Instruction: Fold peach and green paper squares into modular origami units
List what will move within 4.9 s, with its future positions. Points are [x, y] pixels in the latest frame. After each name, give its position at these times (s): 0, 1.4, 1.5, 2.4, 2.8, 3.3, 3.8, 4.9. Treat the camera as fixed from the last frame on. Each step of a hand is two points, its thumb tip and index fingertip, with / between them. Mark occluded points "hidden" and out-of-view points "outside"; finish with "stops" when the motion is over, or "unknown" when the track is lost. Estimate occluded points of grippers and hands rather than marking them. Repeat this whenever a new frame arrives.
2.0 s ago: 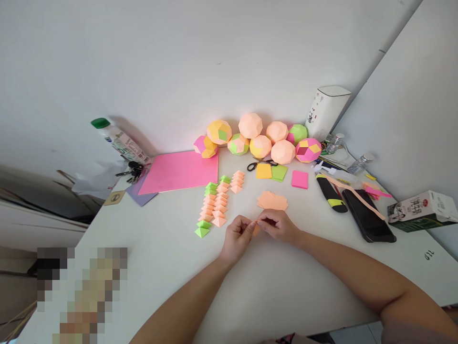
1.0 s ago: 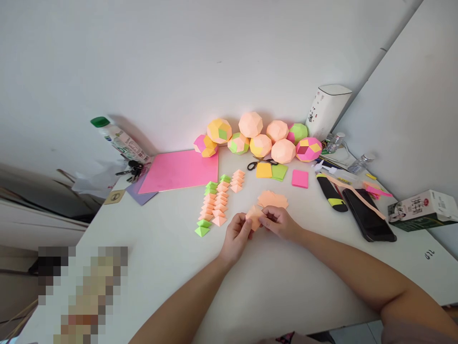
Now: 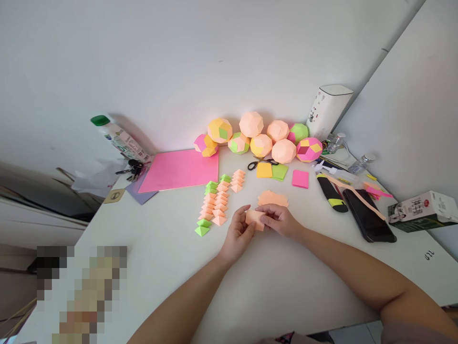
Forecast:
left hand: [255, 221]/[250, 206] [254, 220]/[255, 213] [254, 220]/[255, 213] [254, 220]/[255, 214] [255, 221]/[254, 213] [255, 222]/[254, 213] [255, 219]/[251, 219] [255, 220]/[254, 224]
right hand: [261, 217]/[255, 211] [260, 220]/[254, 215] [260, 220]/[254, 215] [259, 221]/[254, 217] [260, 220]/[254, 216] [260, 220]/[253, 218] [257, 224]/[252, 221] [257, 222]/[257, 226]

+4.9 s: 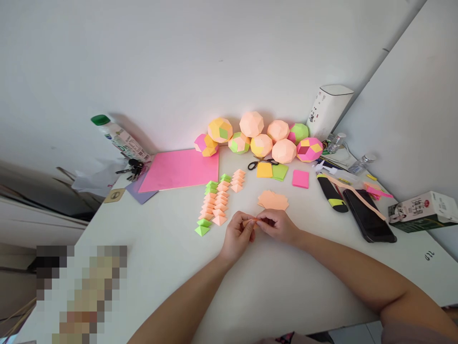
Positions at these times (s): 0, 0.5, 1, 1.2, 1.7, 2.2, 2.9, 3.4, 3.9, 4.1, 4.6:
left hand: [255, 220]/[254, 224] [254, 221]/[252, 224] [256, 221]/[256, 226] [255, 222]/[254, 227] [255, 222]/[254, 228] [245, 214]/[243, 220] [252, 217]/[253, 227] [252, 217]/[254, 226] [252, 217]/[253, 226] [254, 217]/[255, 226] [255, 220]/[259, 224]

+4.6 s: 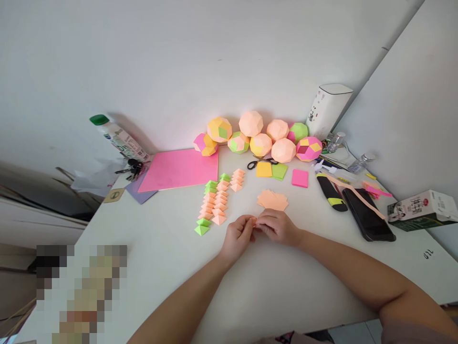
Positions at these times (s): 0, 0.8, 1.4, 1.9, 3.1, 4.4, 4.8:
left hand: [255, 219]/[258, 223] [257, 223]/[261, 222] [261, 222]/[260, 232] [259, 222]/[257, 231] [254, 217]/[251, 224] [253, 217]/[257, 214] [255, 220]/[259, 212]
right hand: [259, 225]/[256, 229] [257, 220]/[260, 222] [259, 218]/[262, 223] [260, 225]/[262, 227] [260, 220]/[264, 220] [259, 225]/[258, 229] [259, 220]/[257, 223]

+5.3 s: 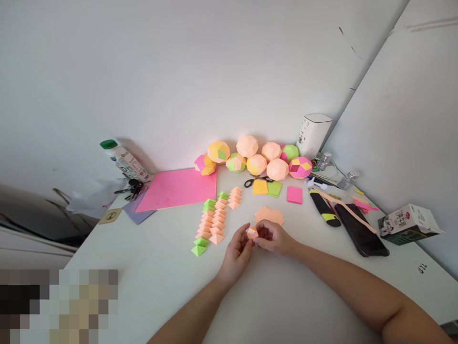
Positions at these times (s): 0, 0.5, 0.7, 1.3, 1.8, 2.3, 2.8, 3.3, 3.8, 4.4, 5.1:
left hand: [252, 239]/[250, 225] [253, 240]/[253, 228] [251, 239]/[251, 229] [249, 237]/[248, 227] [251, 234]/[247, 241] [251, 235]/[254, 229] [249, 237]/[250, 228] [253, 240]/[253, 229] [251, 239]/[251, 228] [255, 243]/[254, 231] [256, 245]/[258, 234]
right hand: [255, 240]/[256, 234] [260, 240]/[262, 242] [261, 238]/[262, 241] [255, 242]/[260, 244] [258, 242]/[256, 236] [256, 240]/[253, 243] [256, 240]/[253, 243] [256, 239]/[256, 240] [255, 237]/[261, 241] [257, 243]/[263, 243] [259, 245]/[265, 245]

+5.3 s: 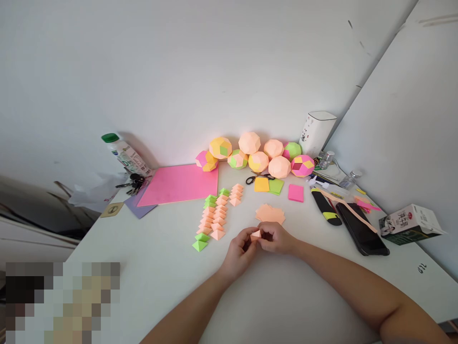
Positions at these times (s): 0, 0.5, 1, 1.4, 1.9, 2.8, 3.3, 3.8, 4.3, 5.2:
left hand: [257, 241]/[259, 231] [257, 240]/[259, 231] [257, 242]/[259, 232] [259, 243]/[260, 232] [256, 239]/[256, 229] [255, 240]/[257, 229] [254, 240]/[255, 228] [250, 236]/[252, 225] [248, 229]/[250, 228] [249, 229]/[247, 227]
right hand: [260, 242]/[266, 241] [260, 241]/[264, 241] [261, 243]/[265, 243] [261, 243]/[262, 242] [264, 239]/[265, 239] [260, 241]/[260, 240] [263, 239]/[264, 238] [261, 236]/[255, 225] [258, 231]/[255, 234] [257, 230]/[257, 235]

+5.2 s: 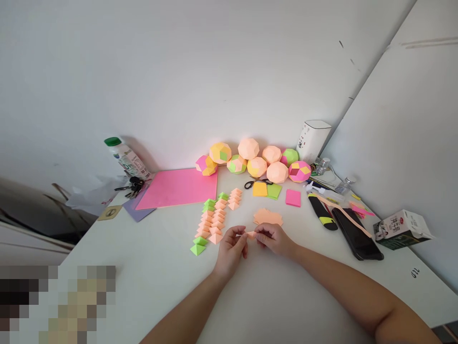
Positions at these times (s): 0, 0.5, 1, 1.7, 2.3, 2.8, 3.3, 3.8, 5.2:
peach paper origami unit: [250, 235] [250, 235] [250, 235] [250, 235] [250, 236] [250, 236] [252, 235] [233, 213] [233, 210]
left hand: [247, 233]/[245, 231] [245, 234]/[244, 234] [245, 234]/[243, 234] [246, 234]/[243, 234] [246, 233]/[243, 234] [246, 234]/[244, 234] [257, 246]/[246, 255] [265, 265]/[262, 273] [269, 264]/[264, 268]
right hand: [255, 234]/[255, 239] [255, 235]/[255, 239] [255, 235]/[256, 240] [255, 235]/[256, 240] [255, 235]/[256, 240] [255, 235]/[256, 240] [256, 232]/[256, 238] [240, 213]/[238, 215] [271, 223]/[266, 223]

